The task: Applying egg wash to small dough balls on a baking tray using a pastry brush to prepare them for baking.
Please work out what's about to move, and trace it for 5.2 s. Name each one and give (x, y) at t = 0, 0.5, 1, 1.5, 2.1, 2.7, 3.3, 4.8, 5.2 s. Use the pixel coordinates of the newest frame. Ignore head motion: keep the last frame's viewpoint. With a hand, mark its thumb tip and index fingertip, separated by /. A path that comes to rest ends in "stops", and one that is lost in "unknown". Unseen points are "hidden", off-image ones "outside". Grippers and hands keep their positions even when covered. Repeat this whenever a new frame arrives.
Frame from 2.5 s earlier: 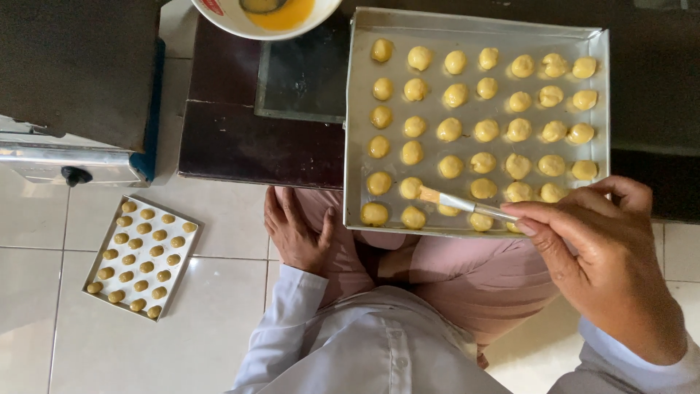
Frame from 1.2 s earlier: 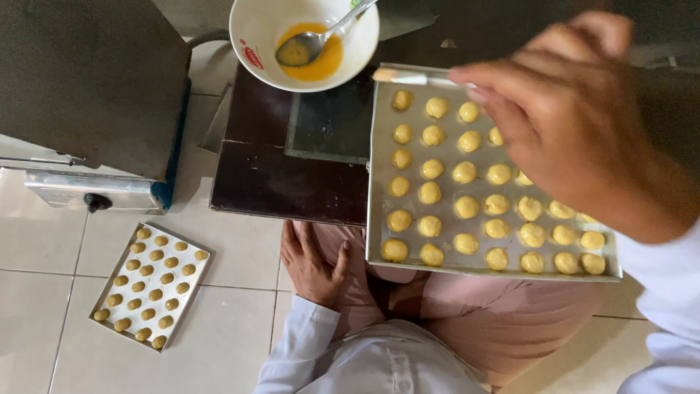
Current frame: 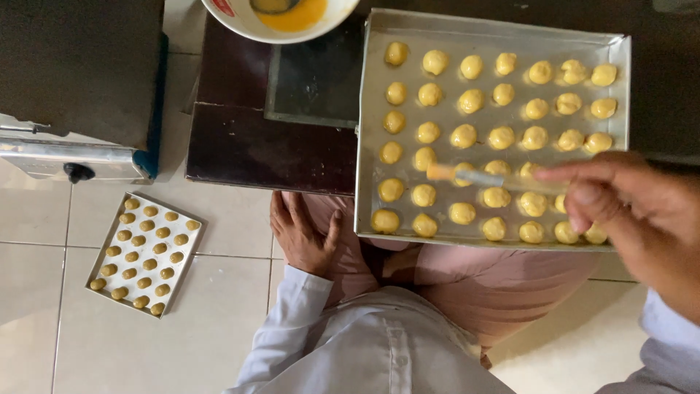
small pastry brush with clear handle: (505, 182) (483, 245) (496, 241) (560, 140) (554, 53) (534, 65) (546, 57) (528, 88) (545, 84)
right hand: (584, 189)/(551, 176) (524, 274)/(513, 258) (540, 270)/(526, 246) (611, 163)/(591, 152) (616, 65)/(578, 57) (568, 84)/(558, 66) (595, 76)/(581, 57) (578, 97)/(564, 92) (603, 87)/(583, 83)

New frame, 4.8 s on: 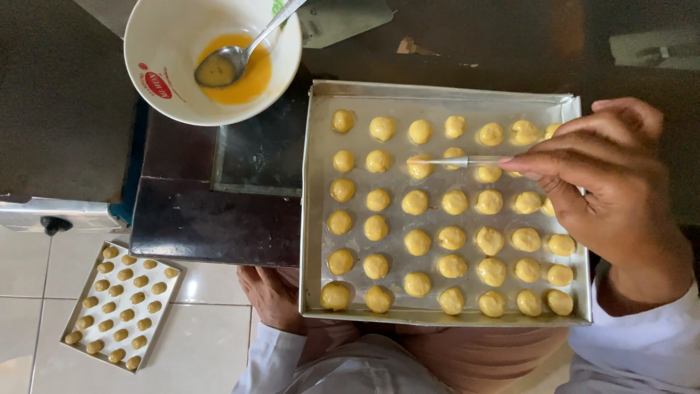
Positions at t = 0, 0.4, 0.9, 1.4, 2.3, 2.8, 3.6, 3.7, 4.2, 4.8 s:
small pastry brush with clear handle: (479, 161) (495, 158) (500, 157) (488, 212) (477, 245) (476, 234) (485, 267) (489, 262) (460, 273) (337, 138)
left hand: (305, 268)/(255, 244) (310, 270)/(256, 245) (318, 275)/(256, 244) stops
right hand: (529, 172)/(513, 169) (554, 164)/(531, 162) (556, 151)/(532, 163) (538, 236)/(517, 216) (488, 269)/(491, 253) (511, 241)/(496, 237) (503, 295)/(497, 285) (508, 286)/(506, 283) (467, 305)/(466, 295) (356, 167)/(331, 143)

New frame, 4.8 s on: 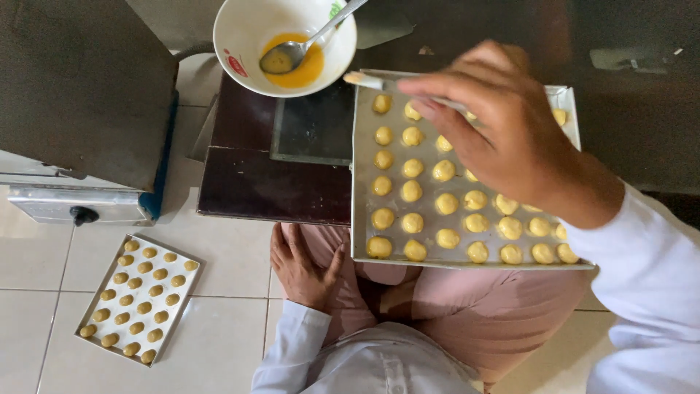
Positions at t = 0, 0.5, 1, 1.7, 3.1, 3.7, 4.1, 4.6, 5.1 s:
small pastry brush with clear handle: (407, 88) (372, 40) (491, 154) (487, 263) (487, 270) (506, 268) (510, 290) (509, 298) (488, 309)
right hand: (420, 111)/(402, 91) (395, 20)/(377, 25) (568, 143)/(541, 143) (503, 287)/(489, 280) (505, 300)/(493, 291) (529, 299)/(513, 288) (541, 319)/(525, 306) (533, 329)/(516, 318) (508, 342)/(493, 339)

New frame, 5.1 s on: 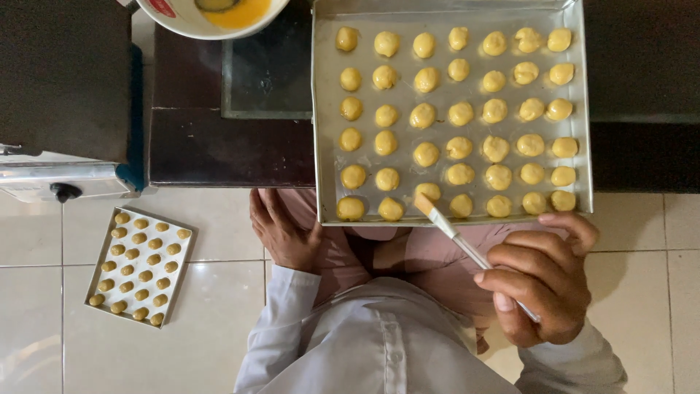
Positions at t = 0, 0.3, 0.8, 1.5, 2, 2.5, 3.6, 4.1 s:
small pastry brush with clear handle: (475, 254) (486, 237) (504, 232) outside outside outside (562, 1) (550, 17)
right hand: (495, 286)/(480, 284) (514, 266)/(494, 262) (540, 260)/(518, 253) outside outside outside outside/(562, 18) (580, 16)/(550, 31)

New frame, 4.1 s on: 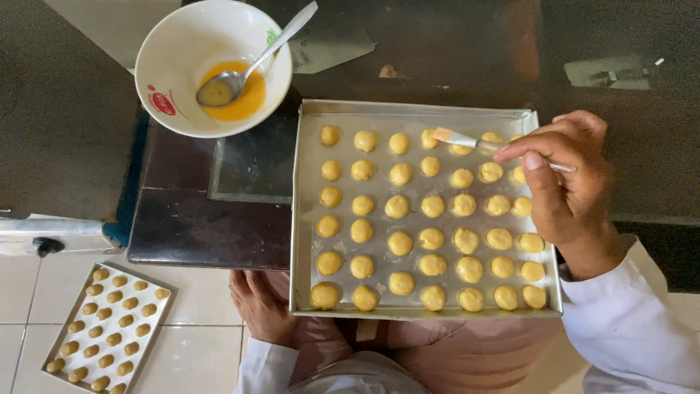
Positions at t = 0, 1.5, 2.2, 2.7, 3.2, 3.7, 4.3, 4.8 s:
small pastry brush with clear handle: (501, 151) (511, 189) (529, 253) (505, 233) (505, 180) (489, 252) (519, 297) (483, 303)
right hand: (526, 156)/(503, 160) (543, 184)/(516, 196) (561, 268)/(535, 265) (537, 236)/(514, 237) (535, 163)/(529, 168) (496, 270)/(495, 262) (553, 319)/(535, 308) (506, 331)/(490, 319)

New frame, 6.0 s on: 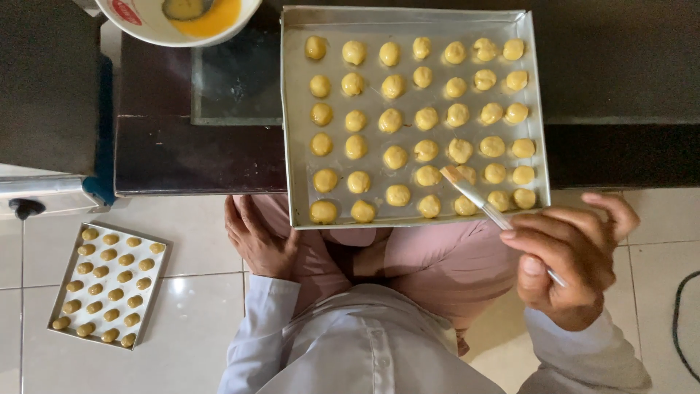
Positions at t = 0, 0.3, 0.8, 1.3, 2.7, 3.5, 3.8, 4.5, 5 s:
small pastry brush with clear handle: (499, 221) (490, 239) (475, 250) (498, 209) (514, 252) outside outside (537, 21) (526, 27)
right hand: (521, 251)/(506, 240) (513, 272)/(499, 256) (496, 283)/(480, 266) (537, 194)/(525, 200) (559, 287)/(527, 269) outside outside (566, 19)/(544, 28) (553, 33)/(528, 44)

